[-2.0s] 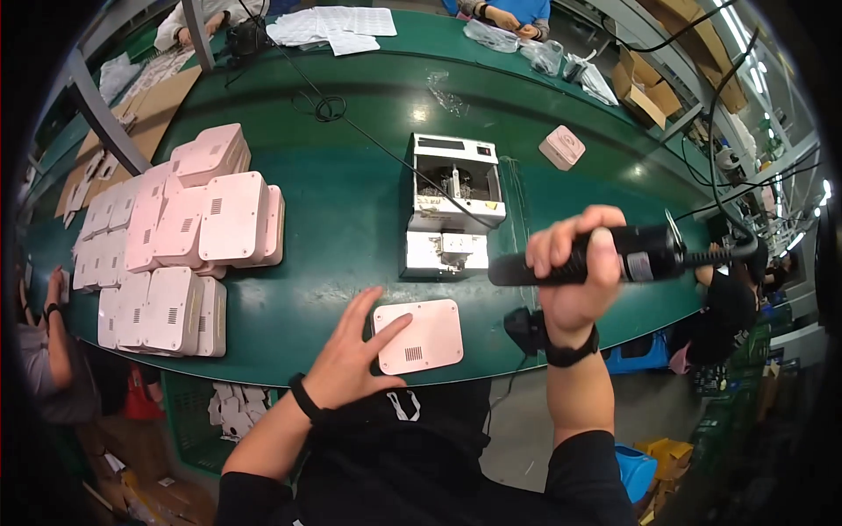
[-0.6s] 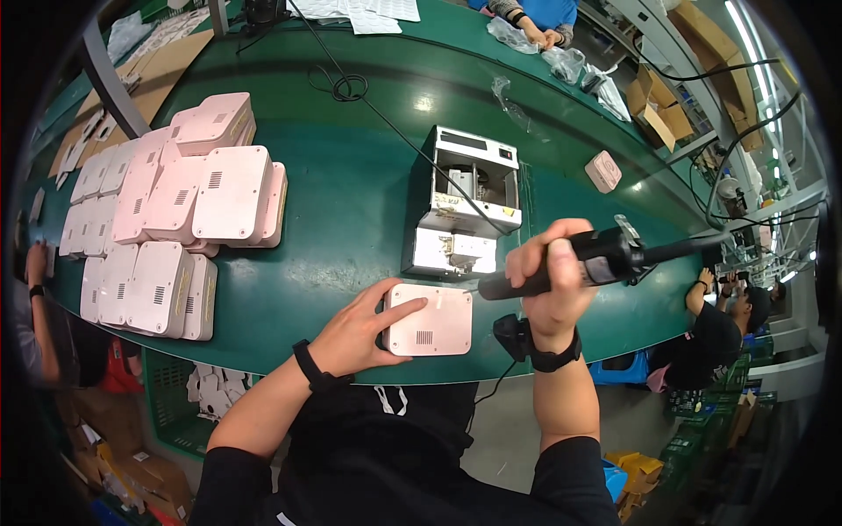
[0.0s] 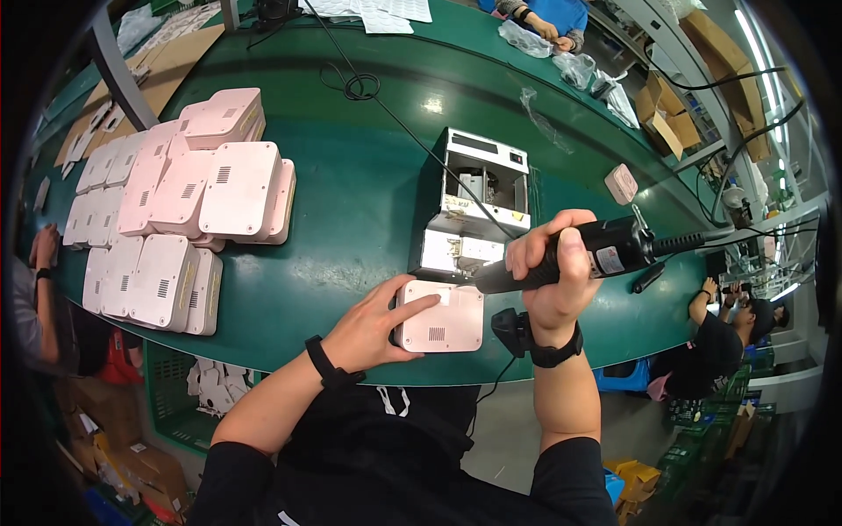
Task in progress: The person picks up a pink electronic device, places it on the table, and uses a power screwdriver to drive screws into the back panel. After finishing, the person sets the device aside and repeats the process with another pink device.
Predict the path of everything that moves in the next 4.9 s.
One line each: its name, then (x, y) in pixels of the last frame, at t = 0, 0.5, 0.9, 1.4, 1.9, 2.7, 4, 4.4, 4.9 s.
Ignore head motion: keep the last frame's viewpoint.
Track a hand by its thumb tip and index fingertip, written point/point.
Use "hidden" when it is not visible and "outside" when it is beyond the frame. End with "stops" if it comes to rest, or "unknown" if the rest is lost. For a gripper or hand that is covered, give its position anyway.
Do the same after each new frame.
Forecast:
black power screwdriver: (581, 254) (559, 255) (596, 253) (565, 266) (535, 275) (595, 307) (587, 266) (556, 359) (537, 355)
pink electronic device: (441, 317) (441, 314) (456, 324) (455, 321) (452, 324) (425, 319) (422, 320) (421, 319) (417, 314)
left hand: (417, 351)/(440, 300) (419, 351)/(441, 298) (431, 357)/(454, 305) (436, 357)/(460, 305) (438, 356)/(460, 308) (399, 353)/(419, 300) stops
right hand: (569, 232)/(555, 223) (535, 238)/(527, 232) (584, 223)/(570, 217) (548, 248)/(534, 233) (503, 259)/(500, 245) (585, 286)/(570, 273) (586, 244)/(566, 233) (549, 369)/(535, 328) (517, 366)/(514, 330)

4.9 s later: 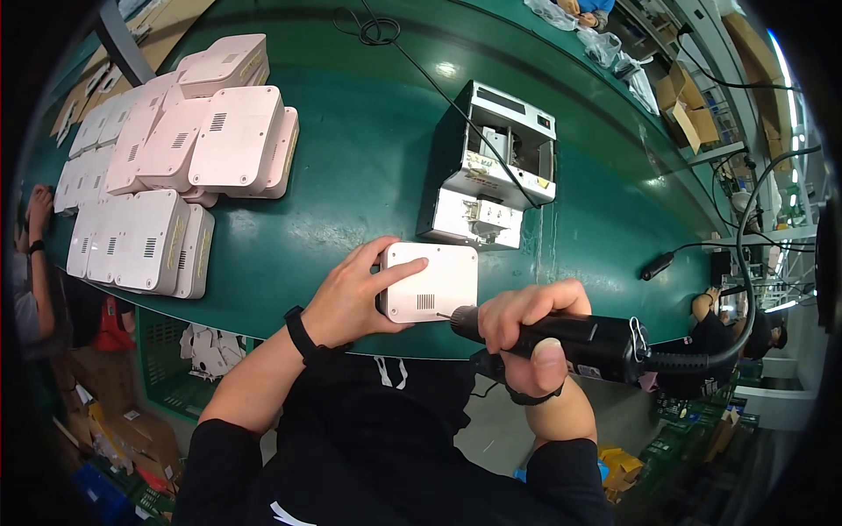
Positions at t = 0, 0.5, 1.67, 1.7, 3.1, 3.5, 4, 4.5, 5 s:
black power screwdriver: (563, 341) (628, 252) (501, 354) (504, 354) (629, 310) (612, 212) (631, 267) (588, 226) (621, 223)
pink electronic device: (430, 283) (434, 292) (415, 288) (415, 287) (484, 40) stops
pink electronic device: (236, 138) (236, 138) (236, 138) (236, 138) (319, 193) (443, 303) (444, 295) (449, 293) (454, 291)
left hand: (402, 320)/(428, 264) (406, 322)/(428, 267) (407, 320)/(429, 264) (408, 319)/(429, 264) (297, 257)/(319, 204) (402, 339)/(452, 316) (410, 330)/(440, 277) unknown
right hand: (544, 352)/(537, 310) (632, 227)/(612, 207) (439, 379)/(460, 314) (439, 376)/(459, 313) (639, 292)/(620, 271) (612, 183)/(603, 178) (624, 241)/(606, 224) (572, 199)/(565, 200) (608, 183)/(593, 182)

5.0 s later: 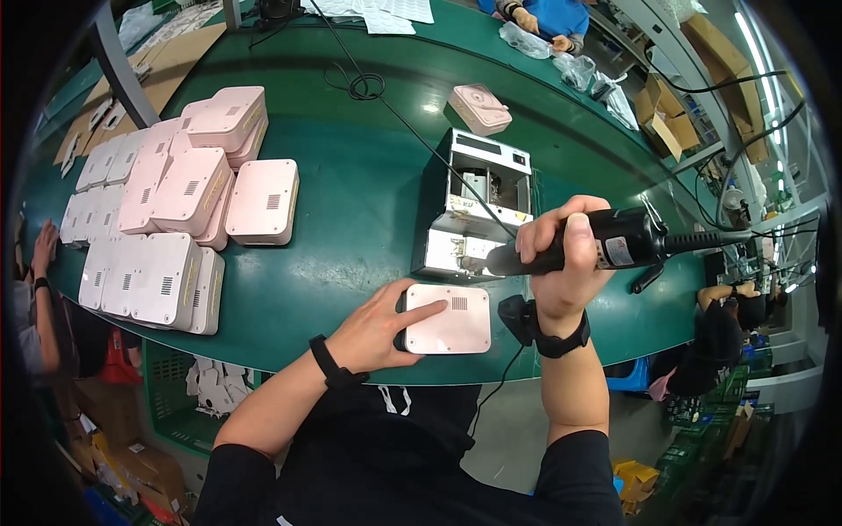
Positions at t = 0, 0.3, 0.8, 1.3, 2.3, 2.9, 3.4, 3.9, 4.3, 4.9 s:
black power screwdriver: (587, 243) (576, 241) (551, 231) (545, 232) (568, 233) (508, 247) (531, 250) (576, 232) (586, 289) (573, 291)
pink electronic device: (447, 320) (447, 319) (445, 316) (444, 313) (461, 323) (455, 320) (456, 328) (429, 322) stops
left hand: (418, 352)/(447, 305) (420, 351)/(450, 303) (420, 354)/(449, 305) (420, 353)/(450, 305) (434, 352)/(466, 306) (432, 354)/(464, 306) (424, 354)/(455, 308) (394, 351)/(424, 300) stops
right hand: (571, 210)/(559, 211) (566, 214)/(551, 210) (537, 211)/(522, 209) (525, 213)/(515, 214) (550, 208)/(542, 206) (464, 237)/(473, 228) (488, 231)/(490, 227) (572, 204)/(560, 205) (576, 270)/(560, 265) (546, 277)/(537, 271)

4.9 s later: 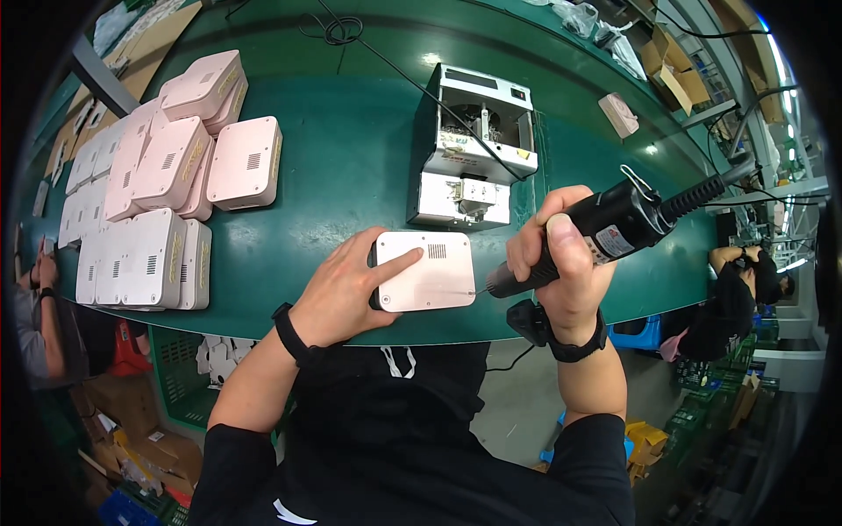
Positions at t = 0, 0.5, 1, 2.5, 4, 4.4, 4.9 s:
black power screwdriver: (587, 235) (571, 236) (575, 245) (638, 206) (559, 288) (532, 301) (609, 192)
pink electronic device: (425, 271) (428, 271) hidden (446, 267) (429, 269) (424, 266) (438, 267)
right hand: (554, 219)/(544, 212) (519, 228)/(521, 218) (531, 234)/(530, 221) (616, 179)/(598, 166) (541, 288)/(525, 250) (490, 309)/(497, 267) (616, 164)/(591, 148)

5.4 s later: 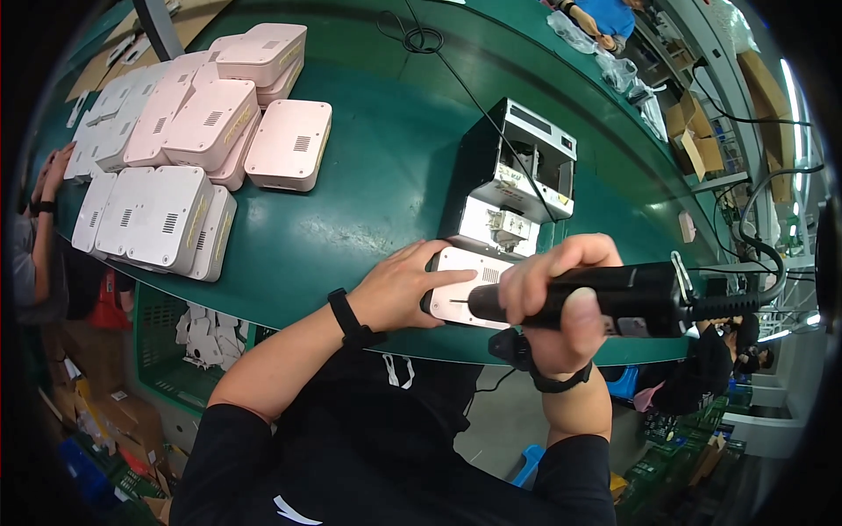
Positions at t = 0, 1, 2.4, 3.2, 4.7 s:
black power screwdriver: (592, 301) (638, 290) (586, 355) (657, 269) (641, 266)
pink electronic device: (472, 287) (448, 303) (628, 150) stops
pink electronic device: (288, 143) (288, 143) (284, 145) (401, 291) (450, 288)
left hand: (436, 317)/(474, 275) (420, 323)/(435, 278) (352, 159)/(340, 115) (368, 324)/(395, 262) (415, 319)/(452, 269)
right hand: (583, 291)/(564, 260) (676, 275)/(639, 242) (594, 342)/(592, 332) (657, 239)/(644, 230) (639, 233)/(624, 225)

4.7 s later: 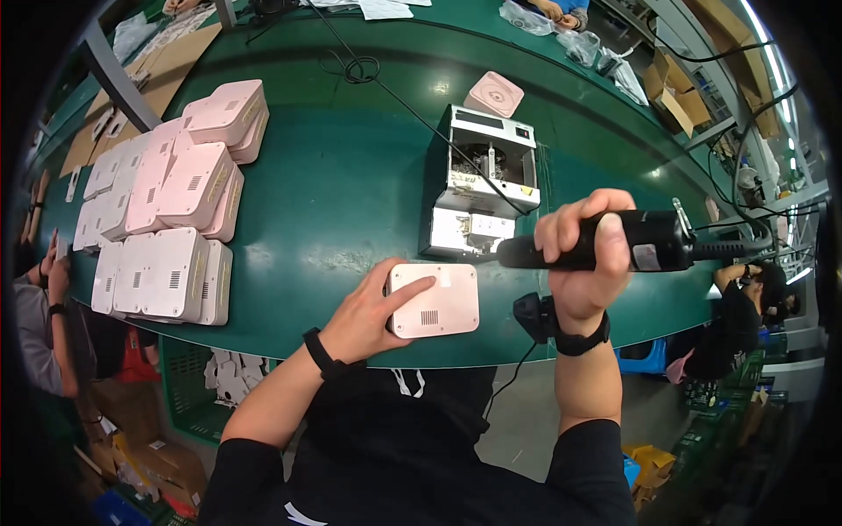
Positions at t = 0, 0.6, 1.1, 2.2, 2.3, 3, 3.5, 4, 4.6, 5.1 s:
black power screwdriver: (608, 243) (563, 229) (594, 276) (582, 264) (583, 261) (559, 229) (606, 230) (574, 243) (549, 246) (604, 237)
pink electronic device: (433, 300) (440, 298) (436, 295) (438, 299) (438, 299) (440, 294) (464, 302) (470, 300) (469, 299) (440, 301)
left hand: (411, 333)/(434, 280) (421, 333)/(444, 278) (431, 315)/(429, 266) (438, 315)/(434, 264) (436, 318)/(432, 263) (416, 333)/(437, 286) (436, 336)/(461, 291) (441, 335)/(470, 289) (442, 336)/(472, 290) (412, 336)/(434, 290)
right hand: (598, 209)/(581, 205) (557, 205)/(536, 195) (645, 267)/(596, 239) (592, 254)/(565, 232) (589, 244)/(564, 225) (544, 208)/(531, 204) (609, 201)/(590, 192) (567, 222)/(543, 209) (532, 230)/(521, 221) (597, 207)/(582, 197)

